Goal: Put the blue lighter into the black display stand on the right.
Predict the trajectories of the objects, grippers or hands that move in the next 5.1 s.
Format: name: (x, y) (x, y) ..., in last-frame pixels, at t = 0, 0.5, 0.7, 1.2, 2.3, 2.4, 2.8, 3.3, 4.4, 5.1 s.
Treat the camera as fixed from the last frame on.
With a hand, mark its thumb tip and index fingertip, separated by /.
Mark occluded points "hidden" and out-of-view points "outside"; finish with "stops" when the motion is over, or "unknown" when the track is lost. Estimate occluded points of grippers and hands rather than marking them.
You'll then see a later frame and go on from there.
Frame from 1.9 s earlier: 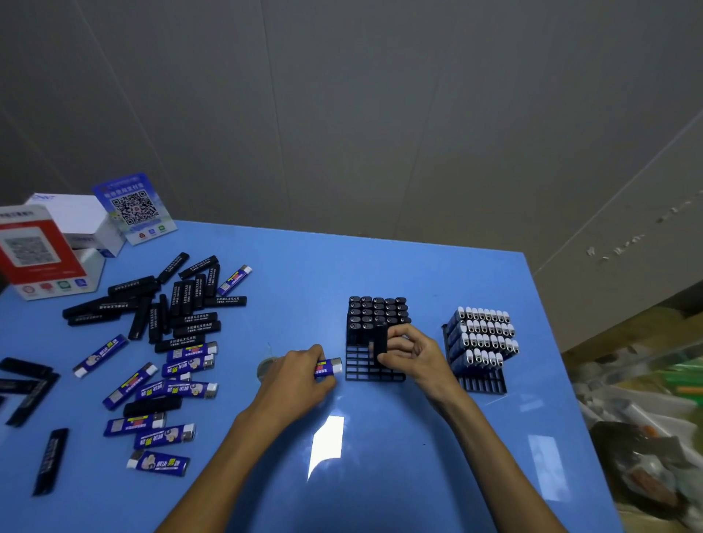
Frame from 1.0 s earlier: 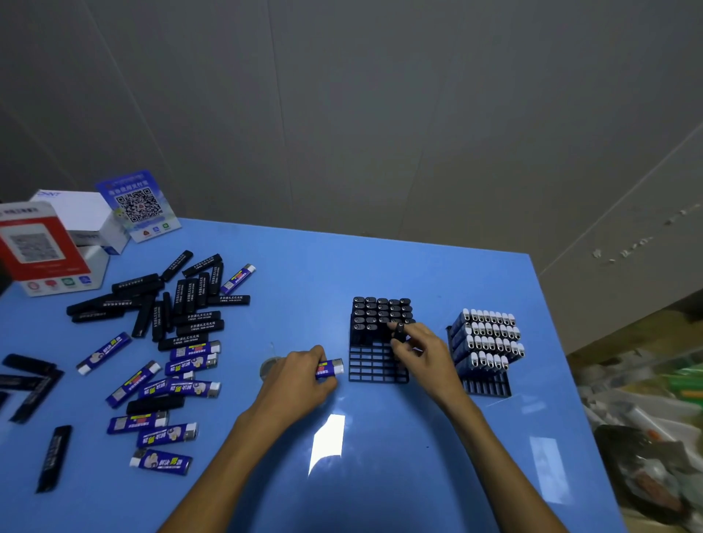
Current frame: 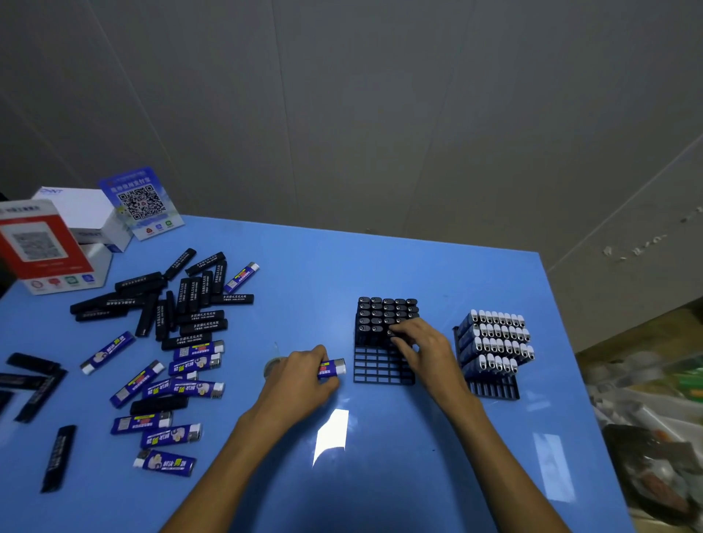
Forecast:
blue lighter with white top: (331, 368) (335, 369) (342, 369) (351, 370) (511, 399) (528, 399) (554, 390) (535, 377) (518, 370) (519, 368)
left hand: (329, 373)/(319, 371) (336, 372)/(326, 370) (344, 370)/(333, 368) (357, 375)/(343, 370) (408, 396)/(403, 394) (430, 399)/(425, 399) (482, 411)/(483, 416) (481, 411)/(481, 419) (477, 406)/(467, 405) (473, 405)/(471, 410)
right hand: (394, 340)/(392, 329) (393, 339)/(395, 329) (374, 352)/(373, 348) (359, 369)/(361, 367) (504, 409)/(508, 396) (521, 411)/(522, 398) (544, 399)/(549, 392) (534, 387)/(535, 370) (515, 379)/(515, 358) (520, 390)/(520, 377)

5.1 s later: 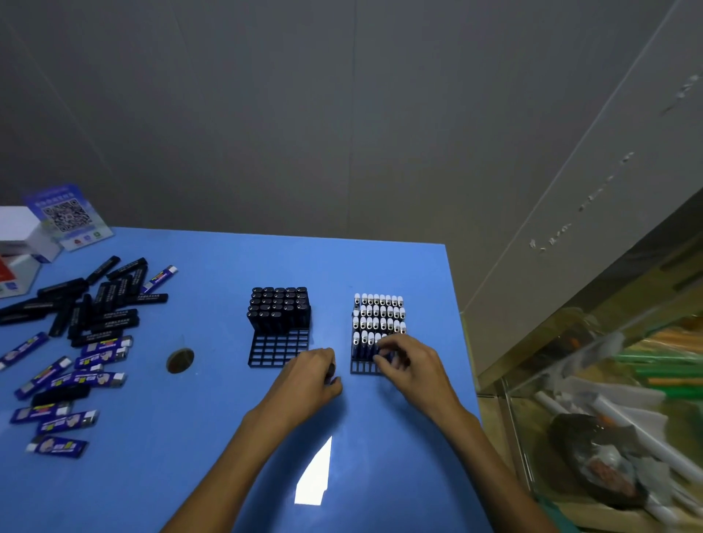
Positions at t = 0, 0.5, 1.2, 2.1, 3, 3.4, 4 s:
black lighter: (331, 371) (351, 373) (366, 348) (311, 338) (291, 317) stops
left hand: (335, 375)/(326, 376) (355, 392)/(353, 372) (335, 372)/(328, 344) (248, 360)/(250, 338) (229, 343)/(231, 323) (229, 343)/(231, 323) (236, 335)/(237, 309)
right hand: (377, 359)/(377, 347) (352, 381)/(354, 368) (383, 367)/(379, 350) (305, 333)/(304, 337) (290, 319)/(289, 309) (292, 322)/(292, 315) (294, 320)/(301, 305)

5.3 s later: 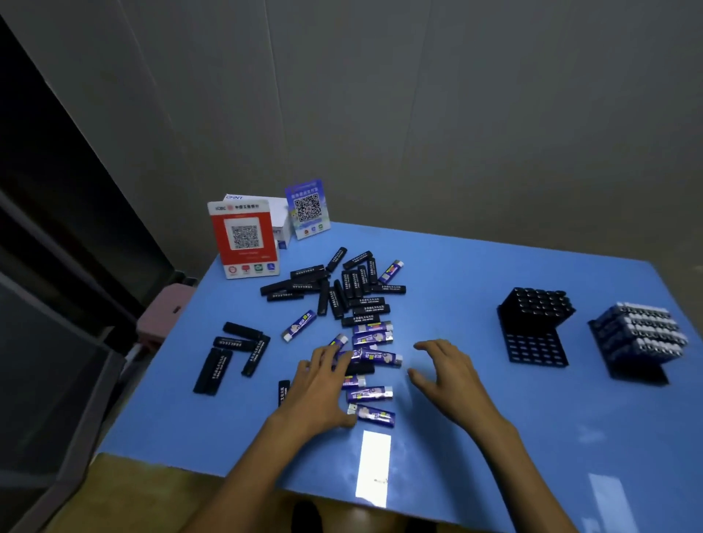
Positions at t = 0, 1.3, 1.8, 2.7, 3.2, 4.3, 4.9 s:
bunch of blue and black lighters: (354, 381) (368, 367) (371, 369) (368, 365) (376, 358) (622, 425) (639, 381)
blue lighter with white top: (379, 357) (404, 369) (410, 369) stops
left hand: (359, 415)/(351, 344) (367, 380)/(371, 345) (368, 383)/(369, 355) (374, 372)/(365, 350) (374, 364)/(371, 347) (627, 443)/(622, 420) (647, 392)/(640, 373)
right hand: (411, 371)/(416, 346) (437, 367)/(438, 350) (438, 370)/(438, 353) (437, 377)/(437, 360) (443, 377)/(447, 355) outside outside/(698, 373)

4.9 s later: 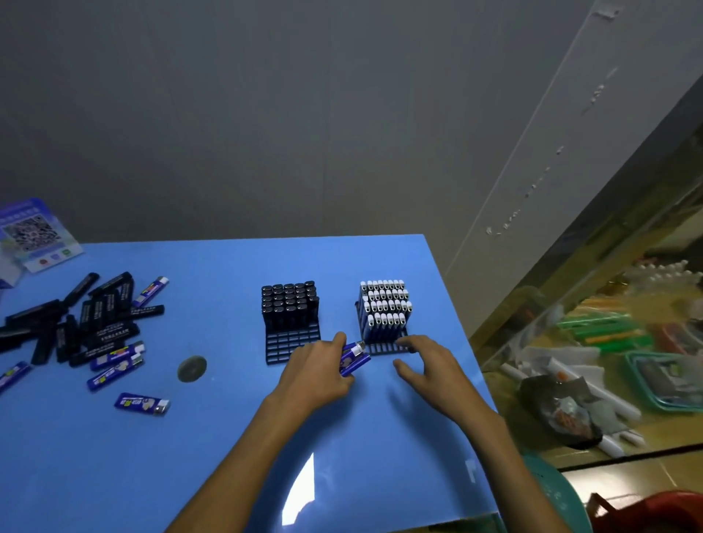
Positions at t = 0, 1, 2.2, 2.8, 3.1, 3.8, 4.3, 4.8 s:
bunch of blue and black lighters: (351, 359) (399, 359) (378, 350) (371, 349) (373, 347) (373, 346) (371, 347) (377, 345)
blue lighter with white top: hidden (407, 340) (423, 321) (414, 318) (411, 320) stops
left hand: (348, 371)/(341, 354) (402, 368)/(391, 352) (380, 363)/(369, 352) (372, 360)/(362, 350) (372, 360)/(363, 349) (373, 358)/(364, 346) (371, 358)/(361, 347) (376, 357)/(368, 346)
right hand: (395, 362)/(397, 340) (425, 329)/(424, 329) (426, 323)/(429, 318) (411, 324)/(412, 313) (409, 325)/(411, 314) (408, 327)/(405, 312) (405, 327)/(407, 319) (404, 323)/(403, 318)

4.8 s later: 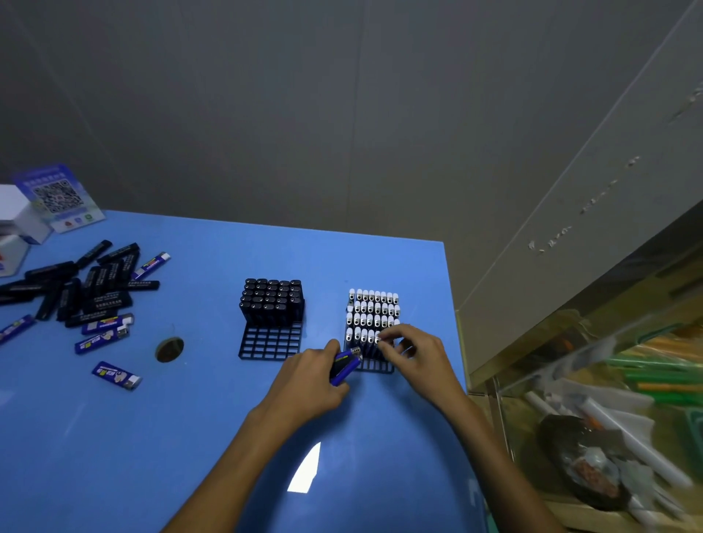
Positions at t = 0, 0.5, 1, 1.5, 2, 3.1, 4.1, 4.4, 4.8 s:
bunch of blue and black lighters: (344, 366) (351, 379) (345, 371) (336, 359) (327, 358) (289, 380) (244, 384) (260, 382) (271, 382)
blue lighter with white top: hidden (354, 366) (389, 349) (408, 346) (403, 351) (345, 355) (291, 391) (334, 366) (352, 356)
left hand: (340, 379)/(332, 365) (349, 392)/(342, 373) (341, 382)/(334, 373) (336, 369)/(330, 357) (325, 367)/(319, 358) (285, 391)/(280, 380) (243, 393)/(237, 382) (260, 392)/(252, 383) (268, 393)/(262, 384)
right hand: (381, 346)/(380, 341) (366, 361)/(361, 364) (412, 342)/(409, 346) (426, 340)/(423, 343) (401, 354)/(404, 349) (353, 360)/(350, 350) (293, 394)/(289, 383) (330, 379)/(327, 361) (353, 365)/(353, 354)

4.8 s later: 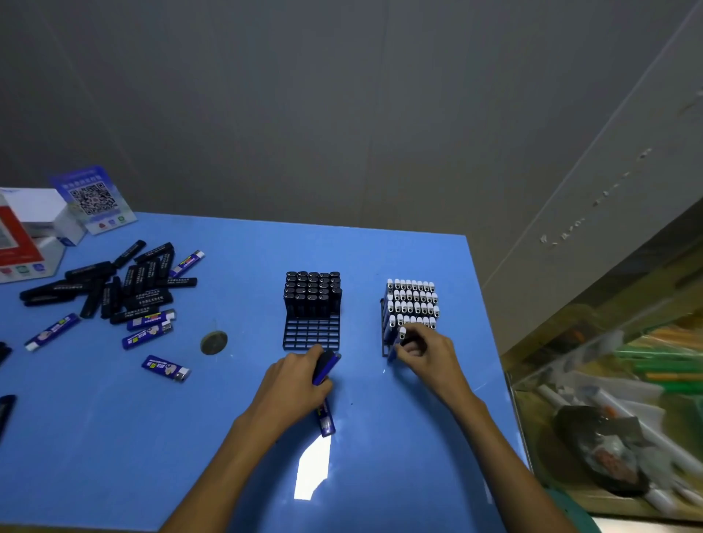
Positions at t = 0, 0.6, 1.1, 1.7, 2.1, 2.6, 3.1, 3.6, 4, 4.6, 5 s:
bunch of blue and black lighters: (325, 366) (328, 369) (327, 371) (319, 392) (345, 393) (375, 386) (378, 380) (369, 370) (375, 369) stops
blue lighter with white top: (325, 416) (325, 416) (325, 416) (331, 409) (350, 395) (366, 390) (384, 385) (373, 375) (380, 374) stops
blue lighter with white top: hidden hidden hidden hidden hidden (386, 382) (419, 347) (436, 346) (458, 347) stops
left hand: (323, 377)/(317, 368) (326, 378)/(322, 368) (324, 381)/(319, 373) (336, 395)/(311, 392) (354, 397)/(336, 402) (387, 395)/(374, 388) (383, 392)/(370, 393) (373, 383)/(359, 383) (379, 382)/(367, 380) stops
right hand: (399, 350)/(399, 338) (393, 350)/(393, 338) (393, 350)/(389, 333) (411, 356)/(410, 344) (417, 368)/(412, 361) (385, 392)/(386, 375) (433, 340)/(435, 336) (444, 355)/(436, 348) (459, 361)/(465, 352) (454, 347)/(446, 340) (453, 342)/(456, 344)

